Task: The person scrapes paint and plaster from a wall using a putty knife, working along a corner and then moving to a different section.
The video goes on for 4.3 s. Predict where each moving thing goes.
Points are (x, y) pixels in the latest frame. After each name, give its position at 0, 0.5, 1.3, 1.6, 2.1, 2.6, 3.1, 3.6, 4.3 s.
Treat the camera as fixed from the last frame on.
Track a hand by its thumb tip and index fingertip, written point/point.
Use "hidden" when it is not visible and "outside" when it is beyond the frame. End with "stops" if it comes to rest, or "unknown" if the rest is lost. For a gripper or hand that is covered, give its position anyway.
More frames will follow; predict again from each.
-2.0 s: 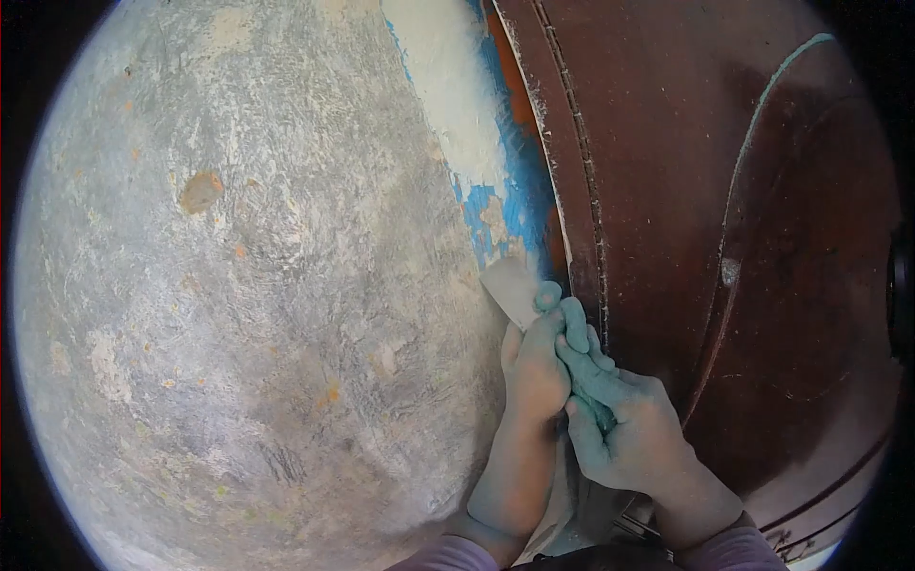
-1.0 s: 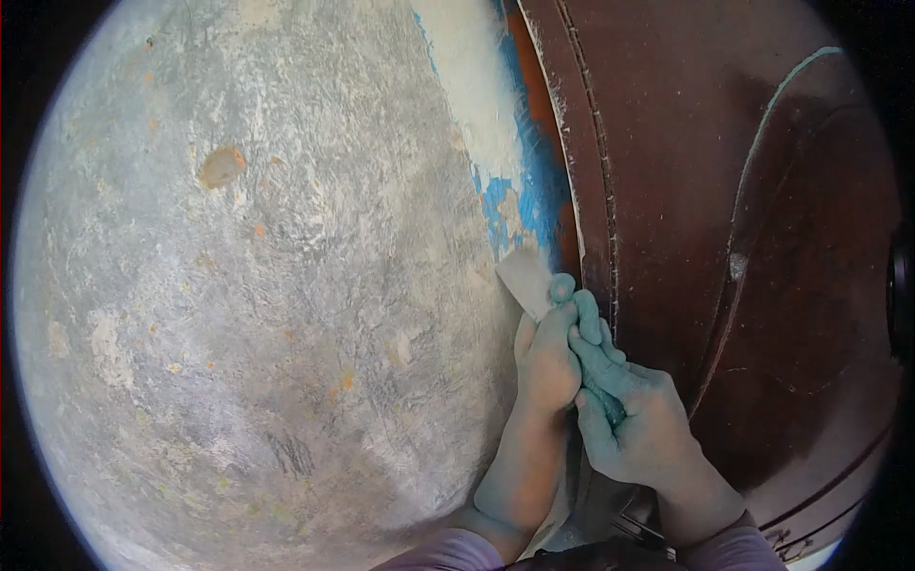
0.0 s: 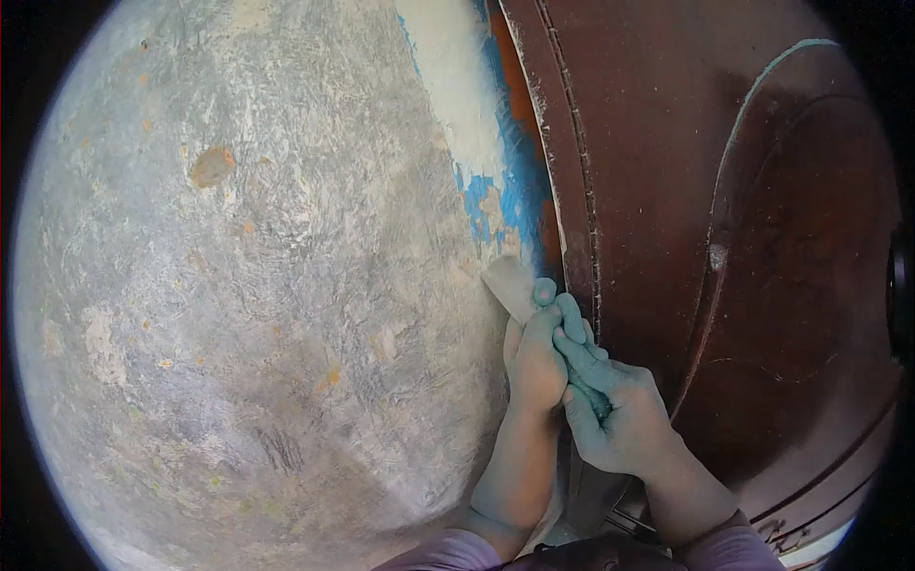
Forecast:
putty knife with teal handle: (540, 323) (538, 367) (533, 427) (538, 398) (544, 404) (543, 399) (542, 382) (546, 389) (544, 398)
left hand: (543, 304)/(556, 291) (558, 357)/(588, 324) (556, 437)/(557, 425) (561, 405)/(562, 400) (566, 415)/(561, 404) (562, 411)/(558, 401) (565, 399)/(564, 383) (571, 396)/(569, 385) (567, 402)/(568, 394)
right hand: (580, 397)/(564, 335) (591, 408)/(551, 379) (547, 461)/(540, 440) (557, 433)/(547, 432) (566, 430)/(563, 439) (570, 432)/(562, 430) (567, 415)/(563, 414) (574, 421)/(572, 426) (574, 423)/(568, 427)

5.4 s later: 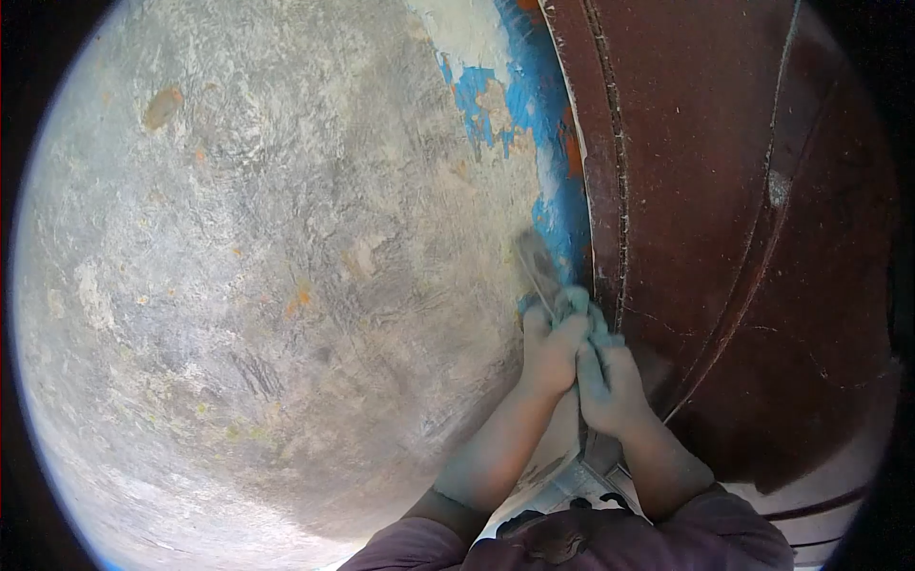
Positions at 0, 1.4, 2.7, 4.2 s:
putty knife with teal handle: (559, 305) (566, 352) (547, 397) (560, 403)
left hand: (582, 321)/(587, 309) (565, 337)/(583, 355) (550, 407)/(559, 406) (563, 405)/(578, 410)
right hand: (584, 349)/(570, 350) (578, 404)/(572, 396) (552, 429)/(544, 437) (573, 413)/(564, 429)

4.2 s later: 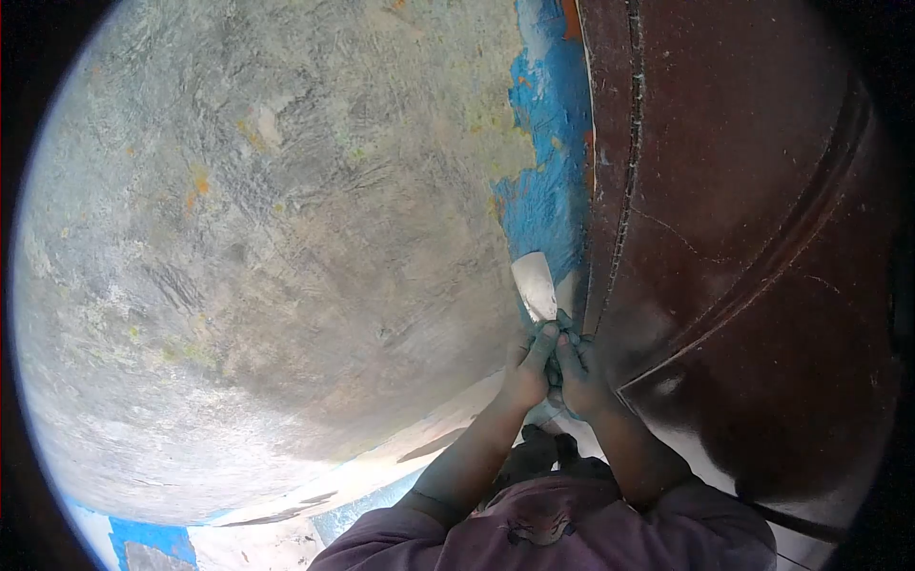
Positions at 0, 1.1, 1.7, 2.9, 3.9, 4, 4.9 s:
putty knife with teal handle: (546, 320) (538, 293) (545, 300) (507, 325) (515, 318) stops
left hand: (548, 323)/(567, 331) (540, 311)/(557, 324) (535, 340)/(536, 315) (520, 365)/(539, 368) (523, 368)/(543, 372) (525, 369)/(544, 368) (544, 377)/(552, 369)
right hand: (560, 335)/(549, 351) (557, 321)/(542, 339) (552, 352)/(544, 303) (502, 293)/(512, 246) (500, 307)/(516, 261) (501, 312)/(518, 264) (509, 316)/(521, 264)

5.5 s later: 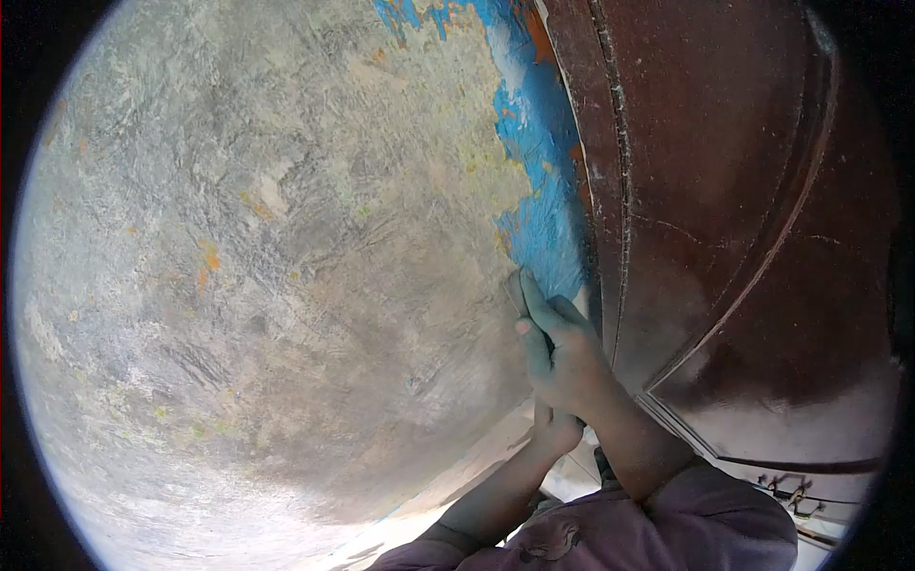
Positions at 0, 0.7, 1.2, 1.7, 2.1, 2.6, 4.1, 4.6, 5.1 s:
putty knife with teal handle: (540, 340) (541, 331) (540, 333) (529, 289) (555, 358) (566, 345) (556, 280) (562, 308) (562, 307)
left hand: (568, 384)/(586, 381) (579, 386)/(591, 378) (571, 377)/(581, 367) (561, 359)/(574, 354) (579, 450)/(578, 417) (554, 346)/(571, 337) (555, 259)/(576, 285) (567, 280)/(583, 304) (566, 278)/(582, 305)
right hand: (526, 337)/(531, 277) (529, 323)/(528, 266) (523, 319)/(525, 260) (509, 291)/(514, 217) (558, 410)/(546, 386) (590, 376)/(569, 371) (577, 340)/(573, 361) (584, 354)/(579, 373) (586, 356)/(579, 360)

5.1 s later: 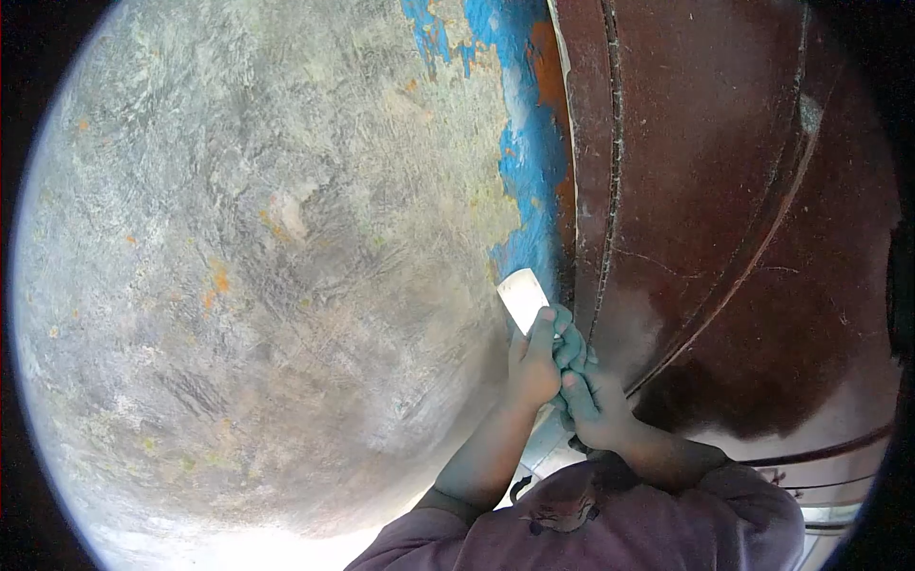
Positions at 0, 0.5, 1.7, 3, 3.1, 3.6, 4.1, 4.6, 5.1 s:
putty knife with teal handle: (543, 333) (544, 335) (533, 325) (529, 410) (521, 413) (512, 420) (503, 430) (519, 414) (523, 412)
left hand: (548, 306)/(563, 331) (547, 310)/(561, 332) (536, 308)/(545, 317) (531, 419)/(545, 407) (517, 421)/(539, 414) (519, 439)/(513, 419) (499, 439)/(513, 438) (521, 429)/(524, 424) (530, 430)/(524, 422)
right hand: (566, 376)/(558, 381) (561, 378)/(549, 386) (554, 373)/(546, 375) (537, 445)/(535, 412) (528, 454)/(527, 417) (511, 423)/(512, 388) (503, 426)/(509, 400) (516, 408)/(517, 387) (519, 405)/(524, 381)

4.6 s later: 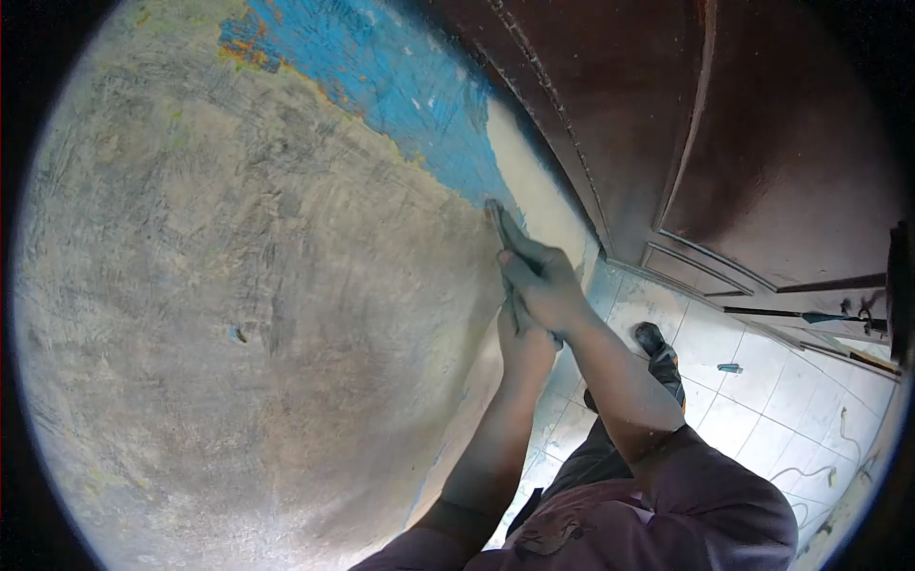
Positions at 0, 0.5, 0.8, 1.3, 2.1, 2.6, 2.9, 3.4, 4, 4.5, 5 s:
putty knife with teal handle: (519, 276) (518, 270) (522, 280) (520, 282) (541, 329) (549, 289) (545, 277) (542, 271) (547, 277) (542, 263) (539, 271)
left hand: (529, 296)/(538, 288) (538, 294)/(532, 285) (545, 304)/(549, 300) (539, 307)/(546, 307) (547, 377)/(559, 341) (549, 297)/(559, 288) (548, 282)/(561, 281) (547, 280)/(555, 281) (552, 282)/(563, 279) (549, 275)/(556, 272) (548, 282)/(554, 283)
right hand: (506, 268)/(501, 238) (502, 262)/(499, 223) (505, 274)/(496, 234) (503, 270)/(493, 229) (555, 347)/(552, 332) (562, 311)/(556, 304) (560, 296)/(558, 284) (557, 295)/(554, 293) (564, 308)/(562, 295) (557, 298)/(556, 282) (555, 303)/(556, 291)

